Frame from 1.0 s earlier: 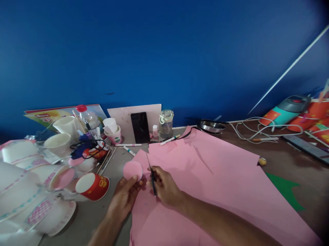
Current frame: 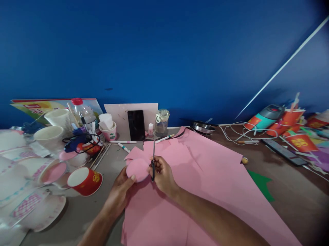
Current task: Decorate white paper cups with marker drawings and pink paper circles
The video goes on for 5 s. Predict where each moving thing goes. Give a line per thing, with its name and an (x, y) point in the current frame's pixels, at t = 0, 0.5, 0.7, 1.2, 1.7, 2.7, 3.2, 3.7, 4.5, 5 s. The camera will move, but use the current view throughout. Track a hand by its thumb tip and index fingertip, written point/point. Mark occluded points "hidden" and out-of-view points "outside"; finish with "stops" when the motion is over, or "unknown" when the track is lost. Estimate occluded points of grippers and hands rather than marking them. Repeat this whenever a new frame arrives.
black-handled scissors: (154, 162) (151, 166) (152, 163) (149, 169) (144, 178) (140, 178) (141, 178) (141, 177) stops
pink paper circle: (138, 170) (132, 172) (136, 172) (133, 170) (128, 169) stops
left hand: (138, 175)/(138, 165) (144, 177)/(143, 178) (145, 179)/(143, 178) (142, 177)/(141, 178) (138, 175)/(136, 175) (136, 172)/(136, 173) (137, 173)/(136, 174) (137, 174)/(135, 176) (138, 174)/(136, 180) (138, 175)/(136, 180)
right hand: (146, 170)/(150, 160) (144, 172)/(148, 162) (145, 171)/(148, 161) (140, 177)/(144, 167) (139, 187)/(138, 179) (139, 187)/(139, 182) (139, 187)/(139, 183) (140, 186)/(138, 182) stops

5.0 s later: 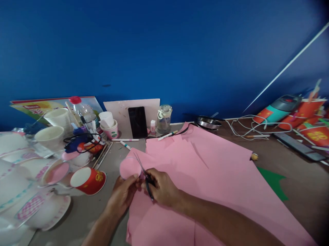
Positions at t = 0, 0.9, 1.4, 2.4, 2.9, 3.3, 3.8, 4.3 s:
black-handled scissors: (146, 176) (149, 174) (153, 160) (155, 159) stops
pink paper circle: (130, 168) (129, 168) (129, 167) (140, 170) (148, 169) (146, 171) (148, 169) (135, 168)
left hand: (141, 174)/(138, 179) (139, 174)/(136, 177) (138, 172)/(137, 173) (147, 177)/(144, 174) (144, 174)/(139, 163) (144, 174)/(137, 162) (141, 174)/(140, 166) (137, 170)/(137, 171)
right hand: (144, 183)/(143, 181) (145, 181)/(145, 176) (157, 167)/(155, 153) (149, 173)/(147, 158) (153, 165)/(151, 157) (153, 167)/(151, 158) (154, 164)/(154, 154) (155, 166)/(157, 158)

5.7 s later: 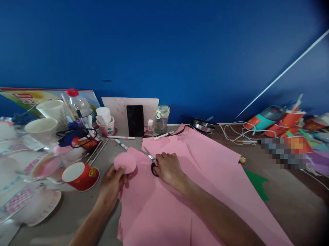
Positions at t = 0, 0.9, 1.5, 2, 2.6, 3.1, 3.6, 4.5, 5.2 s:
black-handled scissors: (154, 161) (145, 170) (139, 178) (138, 175) (139, 176) (147, 175) (142, 181) stops
pink paper circle: (125, 163) (125, 161) (120, 161) (118, 161) (119, 161) (115, 160) (116, 160) stops
left hand: (128, 165)/(126, 167) (128, 166)/(126, 167) (122, 167)/(122, 166) (121, 167)/(121, 166) (122, 165)/(119, 167) (120, 163)/(117, 163) (118, 162)/(117, 165) (121, 163)/(121, 164) (120, 163)/(120, 166)
right hand: (156, 166)/(158, 162) (151, 160)/(148, 156) (145, 175)/(141, 172) (148, 183)/(138, 178) (148, 181)/(136, 172) (145, 184)/(145, 178) (140, 193)/(142, 186) stops

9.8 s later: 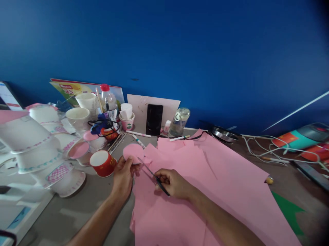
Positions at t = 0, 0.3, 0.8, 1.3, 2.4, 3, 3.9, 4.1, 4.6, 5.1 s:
black-handled scissors: (156, 178) (164, 166) (166, 158) (170, 156) stops
pink paper circle: (134, 153) (134, 153) (143, 156) (155, 166) (152, 171) (155, 167) (163, 183) (163, 183) (162, 178) (157, 172)
left hand: (135, 156)/(134, 158) (136, 156)/(134, 158) (146, 161)/(144, 160) (157, 171)/(155, 167) (158, 173)/(156, 175) (153, 172)/(153, 174) (149, 167)/(151, 167) (155, 169)/(156, 175) (159, 175)/(153, 181) (153, 167)/(148, 173)
right hand: (155, 189)/(154, 183) (164, 172)/(161, 167) (170, 165)/(166, 159) (165, 165)/(164, 168) (157, 173)/(158, 175) (160, 169)/(159, 173) (163, 179)/(167, 178) (162, 182)/(167, 181) (163, 175)/(166, 176) (165, 162)/(165, 169)

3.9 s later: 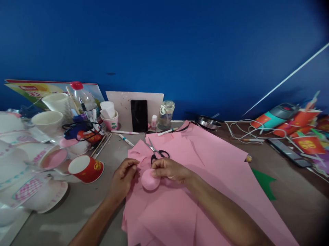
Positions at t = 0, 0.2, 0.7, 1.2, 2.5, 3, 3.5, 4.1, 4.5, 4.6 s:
pink paper circle: (150, 180) (150, 180) (149, 175) (144, 170) (147, 166) (147, 166) (145, 168) stops
left hand: (136, 166)/(139, 165) (141, 168)/(144, 173) (146, 173)/(141, 179) (140, 165)/(136, 173) (144, 168)/(141, 173) (145, 170)/(141, 175) (146, 172)/(142, 173) (145, 170)/(138, 161) stops
right hand: (149, 176)/(154, 174) (149, 179)/(154, 177) (149, 172)/(154, 172) (151, 159)/(152, 165) (150, 163)/(151, 156) (149, 162)/(151, 156) (149, 163)/(148, 158) (146, 170)/(146, 157) (145, 172)/(145, 161) (145, 171)/(145, 161)

